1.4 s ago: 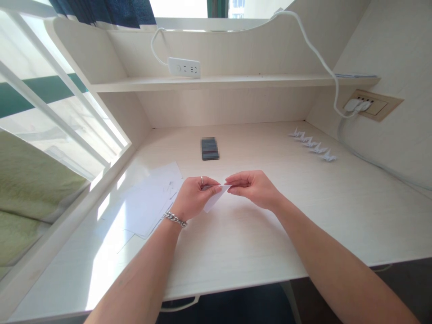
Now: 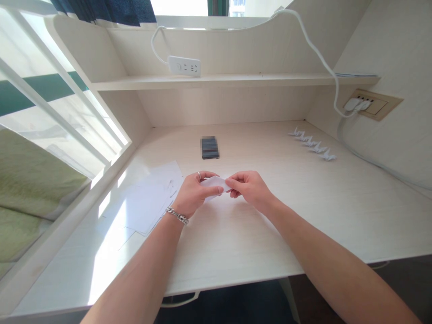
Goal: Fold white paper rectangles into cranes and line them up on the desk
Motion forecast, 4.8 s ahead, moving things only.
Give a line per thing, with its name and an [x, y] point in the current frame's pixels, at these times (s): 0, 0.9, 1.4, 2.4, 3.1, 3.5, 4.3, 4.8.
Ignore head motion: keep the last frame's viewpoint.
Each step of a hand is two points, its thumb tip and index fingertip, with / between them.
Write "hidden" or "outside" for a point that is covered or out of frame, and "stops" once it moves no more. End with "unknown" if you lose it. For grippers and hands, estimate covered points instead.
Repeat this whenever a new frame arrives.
small folded white paper: [216, 185] [217, 182] [219, 183] [222, 186] [220, 194] [216, 190] [215, 188] [219, 193]
left hand: [224, 190]/[219, 179] [226, 188]/[217, 171] [228, 189]/[219, 172] [229, 194]/[222, 174] [223, 184]/[221, 188] [217, 177]/[215, 182] [216, 178]/[215, 183] [221, 184]/[220, 189]
right hand: [225, 181]/[227, 187] [226, 179]/[228, 186] [226, 177]/[227, 186] [227, 179]/[229, 188] [226, 185]/[229, 193] [229, 184]/[231, 191] [230, 183]/[230, 188] [232, 189]/[231, 193]

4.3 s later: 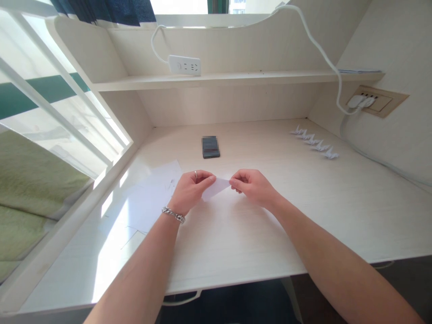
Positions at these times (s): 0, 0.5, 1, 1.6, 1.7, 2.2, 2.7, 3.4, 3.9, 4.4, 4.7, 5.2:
small folded white paper: [216, 187] [220, 193] [215, 185] [227, 196] [225, 196] [220, 192] [219, 194] [226, 190] [226, 184] [224, 189] [221, 193] [222, 192]
left hand: [217, 178]/[216, 182] [222, 183]/[221, 188] [214, 175]/[212, 179] [218, 188]/[219, 194] [216, 188]/[217, 194] [222, 182]/[221, 187] [219, 183]/[217, 188] [221, 183]/[220, 176] [220, 184]/[220, 183] stops
right hand: [231, 182]/[231, 187] [233, 188]/[232, 192] [232, 178]/[233, 183] [234, 178]/[237, 184] [236, 176]/[239, 182] [234, 180]/[234, 184] [241, 182]/[240, 186] [232, 180]/[235, 187] [235, 168]/[231, 179] [230, 184]/[224, 181] [232, 185]/[224, 184] [226, 186]/[223, 185]

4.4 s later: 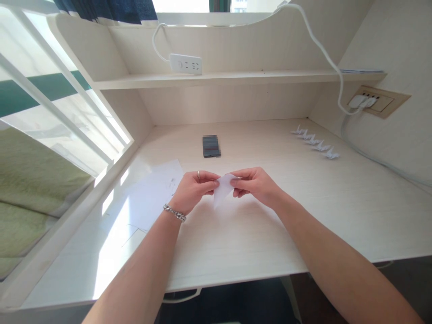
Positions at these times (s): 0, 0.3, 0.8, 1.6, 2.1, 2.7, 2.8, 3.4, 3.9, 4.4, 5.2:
small folded white paper: [224, 188] [221, 192] [222, 191] [220, 190] [220, 190] [218, 190] [219, 190] [221, 180] stops

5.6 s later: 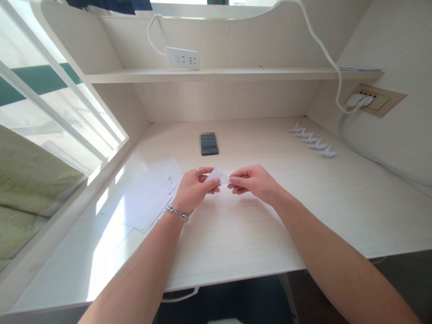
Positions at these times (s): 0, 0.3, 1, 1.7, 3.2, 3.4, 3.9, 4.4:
small folded white paper: [219, 176] [220, 176] [218, 175] [217, 174] [226, 182] [227, 184] [225, 180] [221, 190]
left hand: [222, 180]/[217, 171] [222, 179]/[217, 171] [222, 178]/[214, 169] [222, 177]/[214, 169] [229, 185]/[224, 177] [230, 187]/[225, 180] [229, 185]/[227, 191] [223, 178]/[221, 183]

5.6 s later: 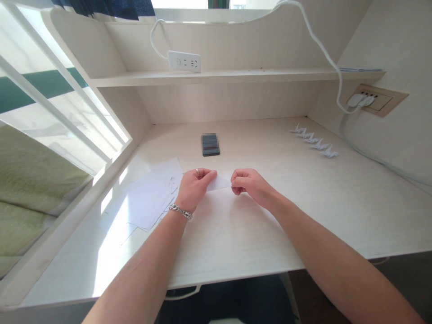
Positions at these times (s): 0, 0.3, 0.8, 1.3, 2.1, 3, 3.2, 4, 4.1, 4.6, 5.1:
small folded white paper: [218, 183] [208, 177] [222, 183] [227, 195] [227, 179] [227, 177] [224, 174] [225, 177] stops
left hand: [220, 172]/[217, 178] [208, 167]/[206, 171] [219, 173]/[218, 178] [224, 186]/[224, 191] [221, 174]/[220, 180] [224, 177]/[222, 181] [222, 176]/[220, 180] [222, 177]/[219, 182] [221, 177]/[219, 182] [225, 176]/[224, 178] [221, 172]/[225, 175]
right hand: [233, 185]/[235, 187] [236, 179]/[239, 183] [230, 173]/[232, 179] [230, 180]/[232, 187] [229, 175]/[229, 180] [229, 176]/[229, 181] [229, 176]/[225, 177] [230, 181]/[225, 181] [230, 181]/[225, 181] [229, 179]/[224, 177] [230, 179]/[226, 177]

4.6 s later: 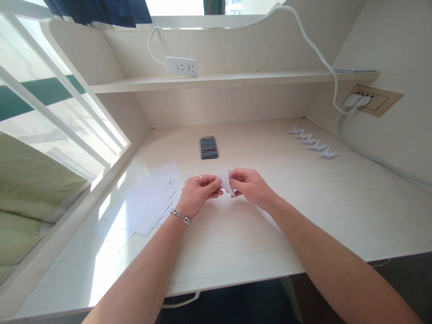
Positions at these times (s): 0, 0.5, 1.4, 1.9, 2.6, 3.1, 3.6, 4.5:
small folded white paper: [225, 180] [225, 182] [230, 188] [219, 172] [227, 180] [227, 182] [229, 187] [230, 179]
left hand: [222, 180]/[223, 181] [219, 176]/[223, 178] [226, 187]/[225, 182] [214, 173]/[212, 173] [226, 180]/[223, 172] [226, 181]/[225, 173] [228, 184]/[225, 177] [233, 185]/[225, 191]
right hand: [227, 182]/[222, 181] [228, 183]/[224, 181] [228, 185]/[228, 182] [227, 175]/[227, 167] [228, 174]/[227, 166] [227, 174]/[226, 168] [227, 176]/[228, 173] [233, 170]/[235, 164]

